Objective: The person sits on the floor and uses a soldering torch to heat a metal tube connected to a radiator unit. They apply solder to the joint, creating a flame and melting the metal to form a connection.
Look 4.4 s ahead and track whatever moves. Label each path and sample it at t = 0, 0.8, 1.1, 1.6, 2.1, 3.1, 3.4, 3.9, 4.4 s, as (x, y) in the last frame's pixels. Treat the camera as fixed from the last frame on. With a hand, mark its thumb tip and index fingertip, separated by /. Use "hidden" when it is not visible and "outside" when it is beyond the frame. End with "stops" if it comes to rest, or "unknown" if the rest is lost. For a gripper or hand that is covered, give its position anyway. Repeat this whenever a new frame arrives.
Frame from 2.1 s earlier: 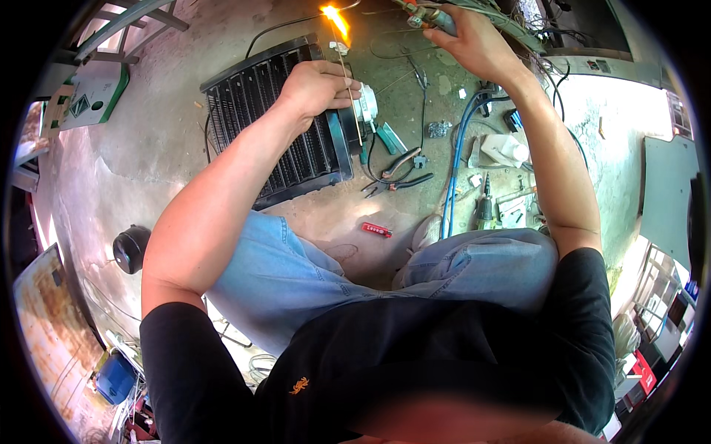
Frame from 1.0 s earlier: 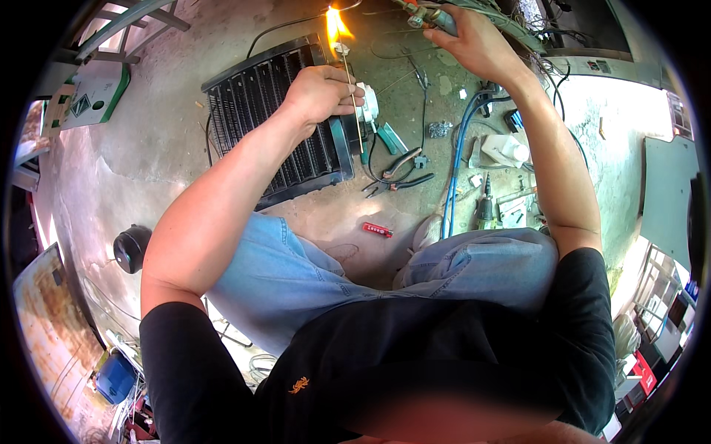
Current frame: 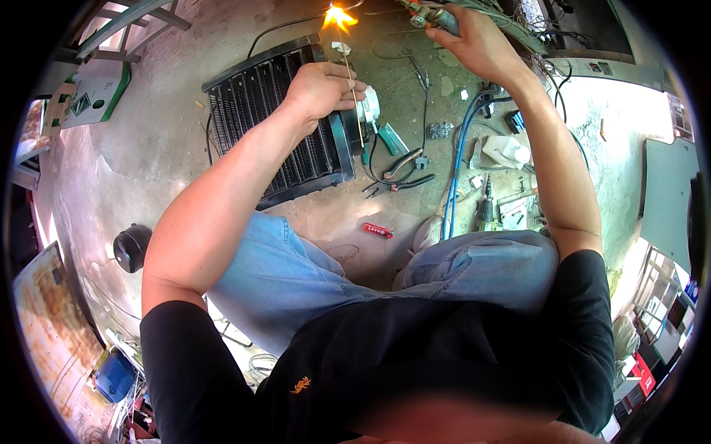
gas brazing torch: (427, 16) (428, 16) (428, 17) (428, 16) (427, 17) (441, 11) (426, 16) stops
right hand: (435, 30)/(439, 5) (437, 31)/(435, 5) (437, 32)/(438, 6) (437, 31)/(439, 6) (436, 32)/(439, 7) (446, 26)/(454, 14) (434, 30)/(435, 6) stops

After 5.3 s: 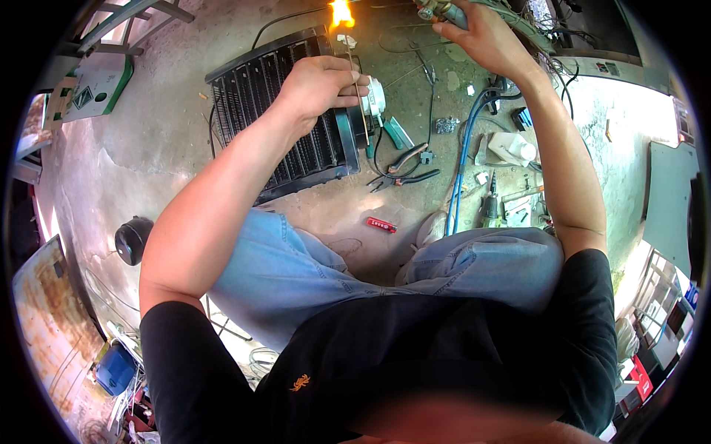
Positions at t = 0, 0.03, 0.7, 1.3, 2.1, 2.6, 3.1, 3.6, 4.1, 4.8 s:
gas brazing torch: (434, 9) (434, 9) (469, 10) (459, 16) hidden hidden hidden hidden hidden hidden
thin brazing filler rod: (354, 75) (354, 77) (266, 71) (206, 3) (226, 4) (228, 5) (229, 4) (230, 4) (226, 4) (234, 3)
left hand: (356, 72)/(358, 71) (355, 73)/(357, 72) (270, 52)/(277, 39) (225, 1)/outside (239, 0)/outside (240, 1)/(249, 2) (240, 2)/(250, 1) (242, 1)/(251, 2) (238, 0)/(247, 0) (243, 1)/(253, 1)
right hand: (444, 25)/outside (445, 25)/(442, 1) (471, 22)/(484, 14) (462, 15)/(477, 12) (442, 15)/(464, 12) (441, 14)/(462, 8) (441, 15)/(463, 5) (439, 15)/(460, 8) (449, 15)/(469, 13) (434, 2)/(478, 25)

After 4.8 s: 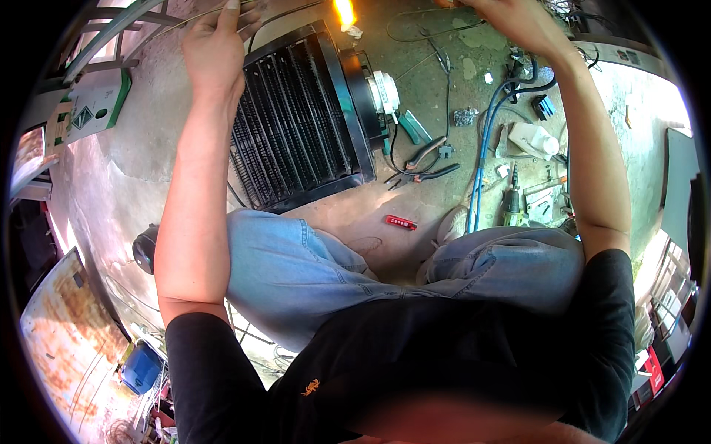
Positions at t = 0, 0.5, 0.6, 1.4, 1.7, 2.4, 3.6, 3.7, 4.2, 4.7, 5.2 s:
thin brazing filler rod: (218, 9) (220, 9) (220, 9) (209, 12) (207, 12) (201, 20) hidden hidden (201, 15) (204, 13) (218, 10)
left hand: (227, 5)/(240, 3) (230, 6)/(243, 4) (229, 6)/(243, 3) (221, 7)/(233, 2) (223, 5)/(236, 1) outside outside outside outside/(252, 0) outside/(254, 0) (234, 2)/outside
right hand: outside/(493, 12) outside/(473, 11) outside/(482, 14) outside/(505, 14) outside outside outside outside outside outside (498, 50)/(502, 28)

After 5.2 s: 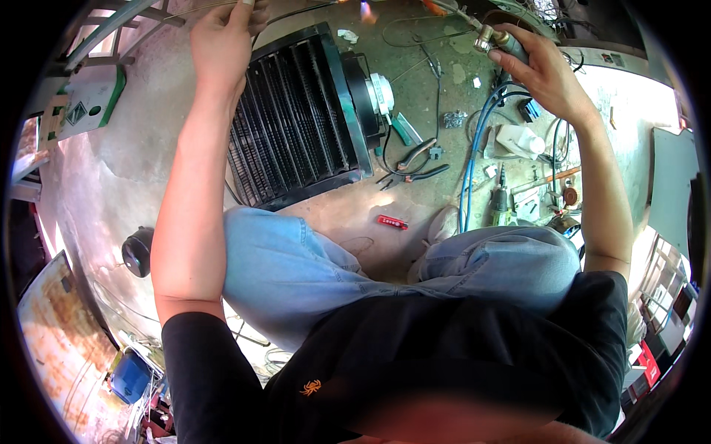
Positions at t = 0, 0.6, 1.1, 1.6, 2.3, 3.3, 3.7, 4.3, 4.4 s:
gas brazing torch: (489, 37) (432, 47) (436, 43) (463, 86) (427, 47) (422, 40) stops
thin brazing filler rod: (228, 4) (224, 11) (226, 9) (214, 11) (205, 14) (215, 12) stops
left hand: outside (230, 8)/(239, 5) (235, 8)/(245, 5) (223, 7)/(234, 5) (208, 11)/(218, 6) (219, 8)/(229, 4) (221, 8)/(233, 5) stops
right hand: (491, 53)/(494, 34) (455, 65)/(440, 37) (455, 59)/(440, 31) (481, 107)/(467, 70) (443, 57)/(428, 36) (440, 55)/(427, 34) stops

